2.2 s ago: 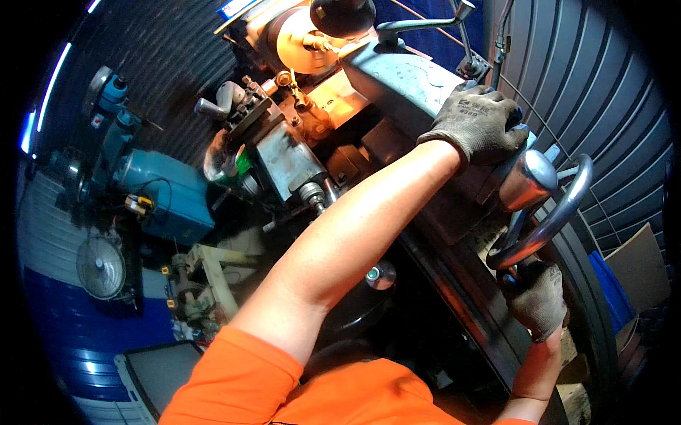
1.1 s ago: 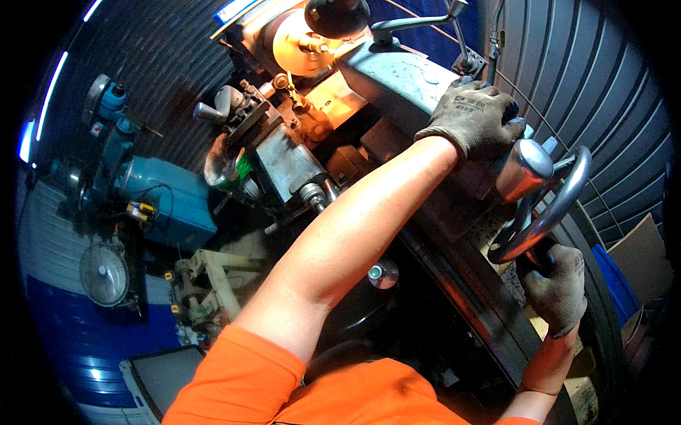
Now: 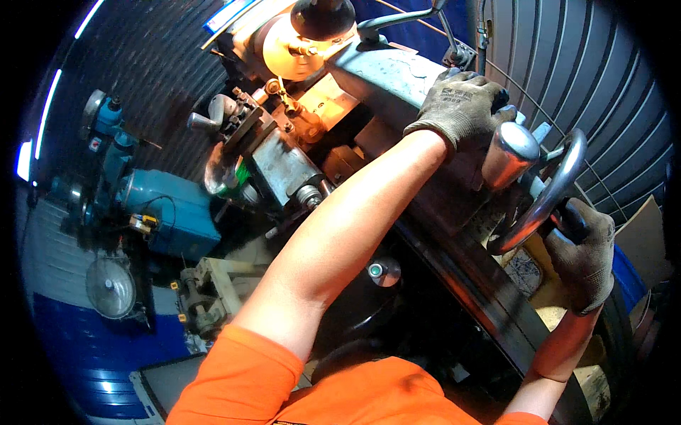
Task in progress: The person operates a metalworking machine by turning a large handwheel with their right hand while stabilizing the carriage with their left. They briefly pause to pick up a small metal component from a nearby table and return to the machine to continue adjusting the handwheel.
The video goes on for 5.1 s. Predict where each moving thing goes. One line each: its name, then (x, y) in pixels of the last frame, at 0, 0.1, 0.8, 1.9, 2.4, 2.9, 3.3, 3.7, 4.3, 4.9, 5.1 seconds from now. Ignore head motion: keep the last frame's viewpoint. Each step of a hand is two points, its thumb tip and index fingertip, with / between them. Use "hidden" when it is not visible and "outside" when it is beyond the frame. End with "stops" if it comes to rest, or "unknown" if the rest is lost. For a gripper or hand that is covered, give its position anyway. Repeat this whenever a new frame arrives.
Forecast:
large metal handwheel: (539, 192) (541, 193) (539, 192) (541, 187) (545, 179) (549, 173) (551, 168) (554, 163) (556, 157) (557, 155) (549, 172)
left hand: (514, 118)/(499, 96) (515, 118)/(500, 97) (511, 119)/(499, 99) (527, 235)/(523, 226) (542, 209)/(525, 216) (548, 191)/(529, 202) (549, 183)/(533, 196) (550, 180)/(536, 193) (562, 162)/(546, 188) (567, 158)/(550, 186) (548, 199)/(531, 181)
right hand: (552, 230)/(556, 205) (553, 226)/(558, 199) (563, 209)/(567, 186) (569, 174)/(569, 122) (577, 159)/(572, 116) (572, 152)/(572, 116) (574, 146)/(571, 118) (574, 145)/(570, 118) (568, 147)/(567, 121) stops

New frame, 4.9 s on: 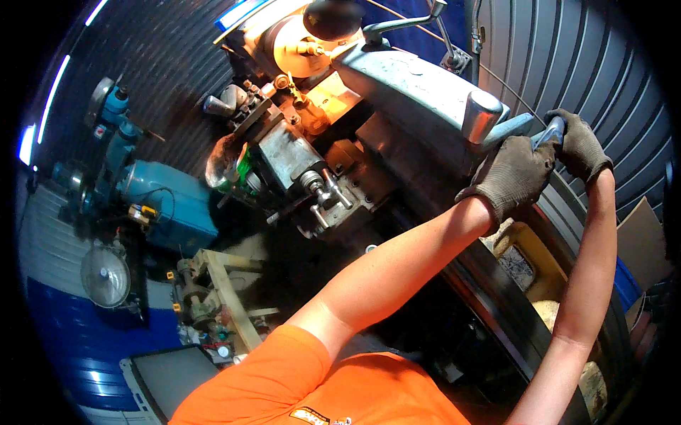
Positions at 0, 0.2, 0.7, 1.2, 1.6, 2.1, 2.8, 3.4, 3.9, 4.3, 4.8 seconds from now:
large metal handwheel: (543, 145) (535, 159) (527, 166) (529, 164) (533, 160) (535, 155) (524, 174) (523, 178) (527, 181) stops
left hand: (549, 142)/(536, 170) (531, 175)/(516, 164) (509, 198)/(499, 169) (521, 186)/(511, 158) (528, 173)/(523, 162) (526, 173)/(532, 162) (439, 133)/(440, 105) (480, 102)/(473, 84) (478, 100)/(474, 83) (477, 104)/(470, 86) (478, 105)/(468, 87)
right hand: (553, 138)/(553, 115) (554, 138)/(550, 116) (550, 135)/(549, 127) (548, 142)/(551, 139) (544, 143)/(547, 146) (543, 148)/(547, 148) (498, 231)/(504, 219) (508, 245)/(510, 229) (508, 243)/(505, 224) (531, 233)/(531, 224) (552, 219)/(556, 198)

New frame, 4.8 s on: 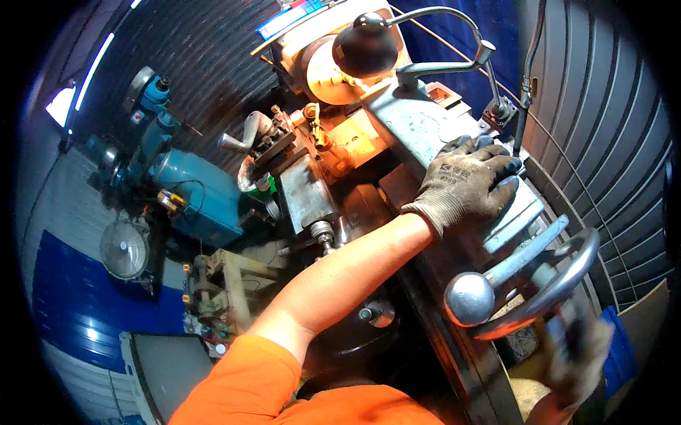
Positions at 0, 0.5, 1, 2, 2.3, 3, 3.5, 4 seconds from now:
large metal handwheel: (541, 285) (546, 283) (557, 280) (578, 300) (574, 296) (551, 293) (557, 294) (559, 295)
left hand: (509, 188)/(503, 159) (515, 187)/(512, 158) (519, 186)/(516, 162) (540, 195)/(531, 173) (537, 195)/(528, 172) (537, 197)/(527, 173) (537, 196)/(527, 174) (530, 196)/(522, 168)
right hand: (549, 333)/(563, 310) (563, 278)/(569, 267) (572, 273)/(583, 251) (590, 286)/(607, 267) (589, 283)/(609, 260) (543, 298)/(562, 266) (513, 351)/(531, 324) (560, 323)/(571, 312)

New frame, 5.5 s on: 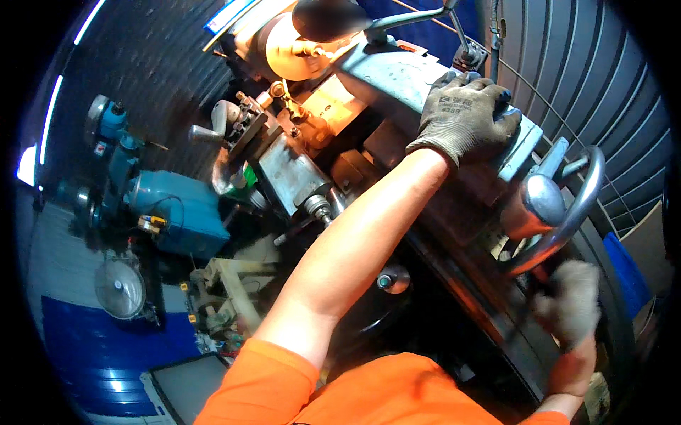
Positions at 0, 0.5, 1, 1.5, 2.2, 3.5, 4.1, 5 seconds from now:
right hand: (547, 275)/(547, 256) (526, 262)/(529, 245) (585, 192)/(584, 180) (549, 284)/(553, 258) (595, 177)/(601, 163) (519, 264)/(518, 256) (563, 256)/(573, 238) (582, 188)/(587, 176)

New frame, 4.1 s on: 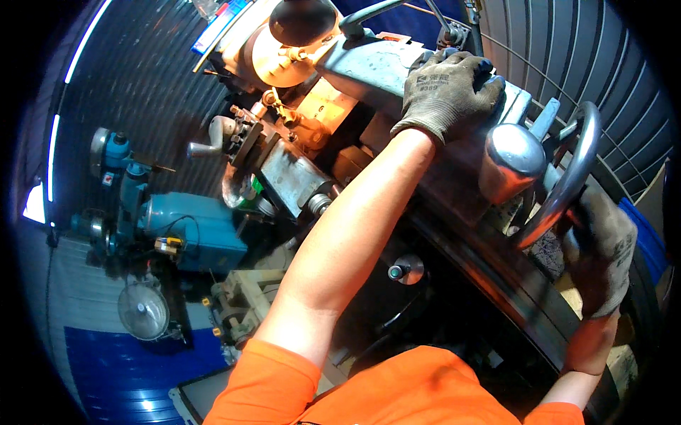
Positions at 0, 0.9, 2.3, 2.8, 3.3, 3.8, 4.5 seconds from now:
right hand: (570, 224)/(577, 202) (583, 151)/(586, 138) (572, 158)/(576, 152) (559, 179)/(567, 163) (556, 185)/(567, 168) (554, 184)/(561, 170) (554, 195)/(559, 186)

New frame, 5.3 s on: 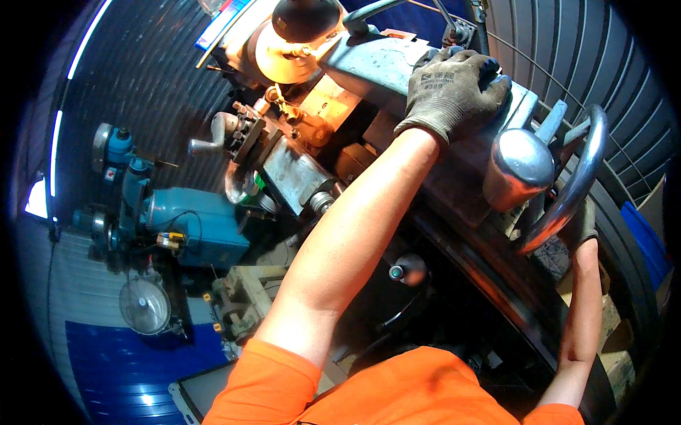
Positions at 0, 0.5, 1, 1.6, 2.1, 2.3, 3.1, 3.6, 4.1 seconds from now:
right hand: (553, 205)/(553, 189) (548, 212)/(547, 200) (545, 215)/(544, 194) (541, 225)/(539, 220) (539, 227)/(538, 224) (537, 227)/(536, 223) (530, 233)/(532, 227) (530, 239)/(534, 233) (534, 249)/(532, 236)

